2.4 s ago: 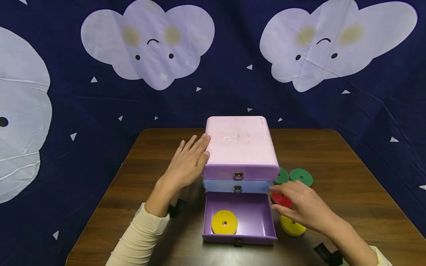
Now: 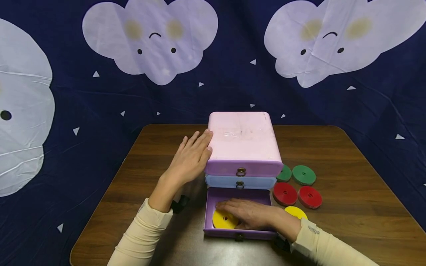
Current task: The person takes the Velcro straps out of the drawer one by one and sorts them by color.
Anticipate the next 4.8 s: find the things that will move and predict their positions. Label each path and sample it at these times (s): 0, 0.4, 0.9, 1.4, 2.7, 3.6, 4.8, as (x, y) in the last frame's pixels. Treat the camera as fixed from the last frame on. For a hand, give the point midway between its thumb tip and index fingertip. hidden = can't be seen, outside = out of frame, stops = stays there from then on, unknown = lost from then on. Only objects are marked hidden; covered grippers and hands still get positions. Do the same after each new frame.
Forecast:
yellow Velcro strap roll: (226, 218) (226, 218) (230, 212) (243, 206) (317, 220) (327, 224) (321, 222)
right hand: (226, 220) (226, 220) (231, 214) (245, 208) (319, 221) (327, 226) (322, 224)

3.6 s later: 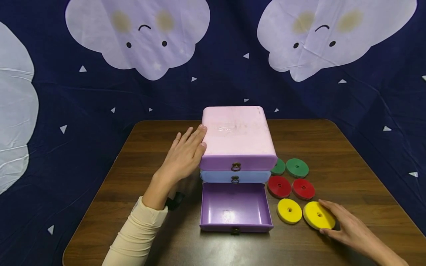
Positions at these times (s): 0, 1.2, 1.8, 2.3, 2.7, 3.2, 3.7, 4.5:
right hand: (319, 217) (315, 216) (293, 229) (264, 248) (247, 246) (240, 240) (234, 241) (231, 226)

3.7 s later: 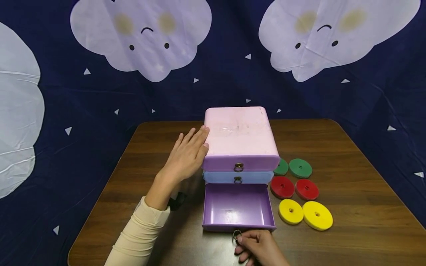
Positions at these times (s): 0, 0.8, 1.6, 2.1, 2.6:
purple plastic drawer: (238, 208) (237, 202) (236, 192) (236, 189) hidden
right hand: (237, 241) (234, 226) (233, 205) (233, 198) unknown

